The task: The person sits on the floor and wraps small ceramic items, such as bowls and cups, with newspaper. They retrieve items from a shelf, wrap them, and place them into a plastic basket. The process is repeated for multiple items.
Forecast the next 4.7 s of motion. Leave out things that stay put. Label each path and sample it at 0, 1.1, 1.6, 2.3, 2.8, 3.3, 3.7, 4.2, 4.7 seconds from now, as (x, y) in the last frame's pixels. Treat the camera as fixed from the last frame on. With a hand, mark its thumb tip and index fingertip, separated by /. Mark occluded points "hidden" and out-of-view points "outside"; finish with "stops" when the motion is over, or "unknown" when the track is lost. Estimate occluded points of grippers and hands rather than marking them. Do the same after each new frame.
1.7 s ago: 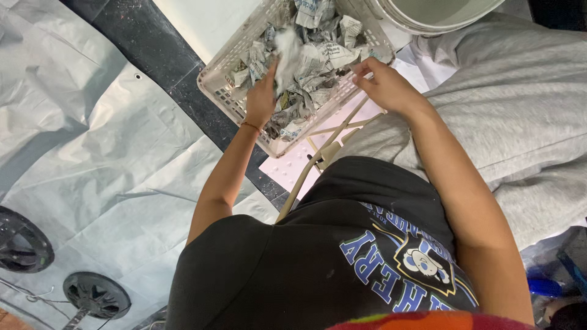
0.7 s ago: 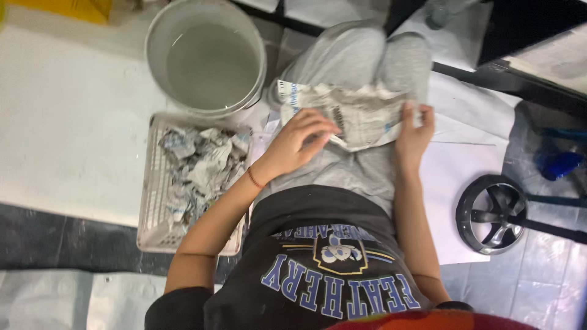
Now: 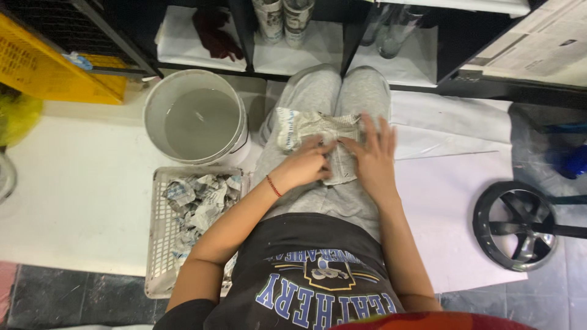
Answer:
newspaper sheet with blue headline and dark photo: (321, 142) (291, 59) (299, 61) (309, 64) (380, 115) (395, 136) (423, 161) (370, 157) (372, 150)
blue and white ceramic lid: hidden hidden hidden (344, 57) (405, 122) (393, 114) (382, 107) (466, 162) (419, 156)
left hand: (329, 178)/(325, 171) (277, 19)/(276, 2) unknown
right hand: (356, 155)/(345, 139) outside unknown

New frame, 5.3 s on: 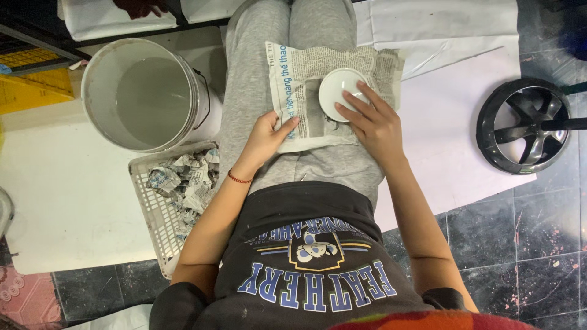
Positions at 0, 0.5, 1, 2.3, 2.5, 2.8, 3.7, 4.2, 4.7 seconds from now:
newspaper sheet with blue headline and dark photo: (330, 96) (340, 85) (341, 92) (354, 98) (353, 100) (354, 108) (361, 104) (335, 97) (332, 88)
left hand: (297, 120)/(294, 107) (337, 119)/(339, 95) (354, 145)/(345, 102) (339, 114)/(346, 76) (351, 131)/(344, 77) (350, 146)/(344, 75) (351, 136)/(342, 72) (344, 131)/(329, 110) (335, 106)/(331, 97)
right hand: (348, 117)/(339, 105) (345, 132)/(342, 113) (386, 68)/(388, 64) (329, 131)/(332, 126) (343, 134)/(346, 128) (382, 117)/(405, 88) (379, 107)/(390, 112) (327, 88)/(328, 84) (338, 103)/(333, 85)

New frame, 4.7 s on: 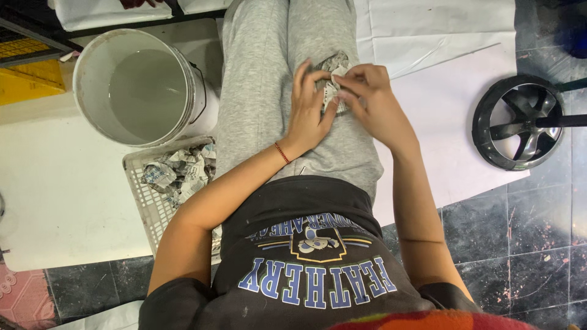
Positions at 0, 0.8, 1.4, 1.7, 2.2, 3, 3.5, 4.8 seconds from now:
newspaper sheet with blue headline and dark photo: (333, 82) (334, 87) (322, 100) (318, 96) (225, 93) hidden hidden hidden
left hand: (336, 101)/(332, 92) (334, 118)/(337, 92) (324, 108)/(335, 90) (322, 107)/(333, 94) (259, 107)/(263, 94) (143, 16)/(144, 11) unknown
right hand: (339, 98)/(335, 80) (337, 115)/(338, 96) (348, 115)/(334, 99) (343, 110)/(337, 102) (278, 100)/(269, 93) outside unknown

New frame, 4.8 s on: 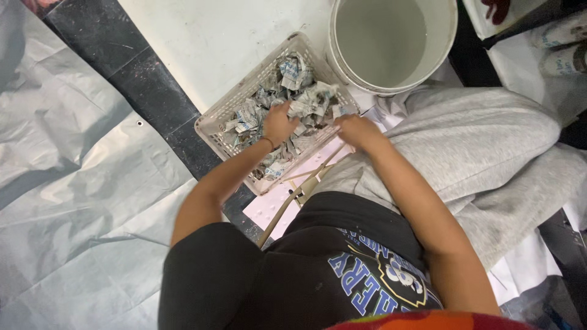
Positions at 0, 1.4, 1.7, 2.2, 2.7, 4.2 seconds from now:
crumpled newspaper sheet with blue headline: (310, 103) (572, 262) (552, 258) (549, 260) (517, 235) (563, 228)
left hand: (297, 119)/(288, 102) (548, 272)/(576, 232) (565, 254)/(569, 237) (535, 226)/(550, 219) (541, 196)/(525, 182) (525, 211)/(537, 184)
right hand: (338, 132)/(334, 123) (564, 282)/(563, 272) (562, 289)/(568, 288) (559, 292)/(561, 300) (526, 281)/(536, 270) (513, 242)/outside

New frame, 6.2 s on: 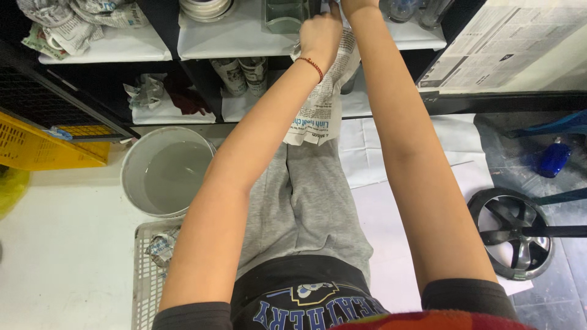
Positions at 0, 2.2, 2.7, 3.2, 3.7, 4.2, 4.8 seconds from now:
crumpled newspaper sheet with blue headline: (326, 96) (313, 70) (325, 79) (318, 129) (325, 215) (338, 203) (329, 214)
blue and white ceramic cup: hidden hidden hidden (330, 56) (364, 155) (389, 237) (360, 219)
left hand: (329, 25)/(328, 2) (311, 12)/(313, 13) (325, 24)/(328, 26) (335, 77)/(335, 74) (354, 181)/(352, 156) (381, 194)/(389, 177) (316, 238)/(313, 205)

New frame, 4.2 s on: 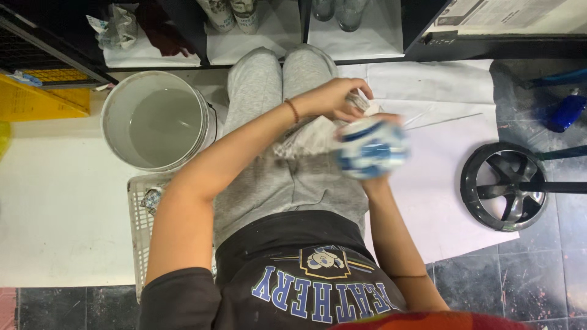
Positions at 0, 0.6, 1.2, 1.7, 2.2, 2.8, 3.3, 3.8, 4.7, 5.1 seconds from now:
crumpled newspaper sheet with blue headline: (319, 133) (311, 143) (321, 154) (321, 153) (340, 144) (340, 139) (335, 136) (335, 155) (320, 156) (318, 154)
blue and white ceramic cup: (371, 148) (342, 146) (350, 142) (339, 160) (339, 154) (341, 155) hidden hidden hidden hidden
left hand: (362, 116)/(368, 99) (301, 169)/(293, 136) (321, 188)/(327, 185) (314, 195)/(320, 188) (331, 163)/(326, 136) (332, 164)/(325, 137) (338, 144)/(336, 107) (362, 142)/(361, 138) (297, 159)/(292, 149) (302, 154)/(301, 140)
right hand: (363, 138)/(374, 119) (350, 134)/(345, 146) (360, 131)/(365, 121) (348, 154)/(356, 162) (358, 137)/(364, 132) (352, 163)/(360, 161) (334, 174)/(342, 152) (333, 183)/(343, 170) (328, 179)/(337, 163) (324, 183)/(337, 171)

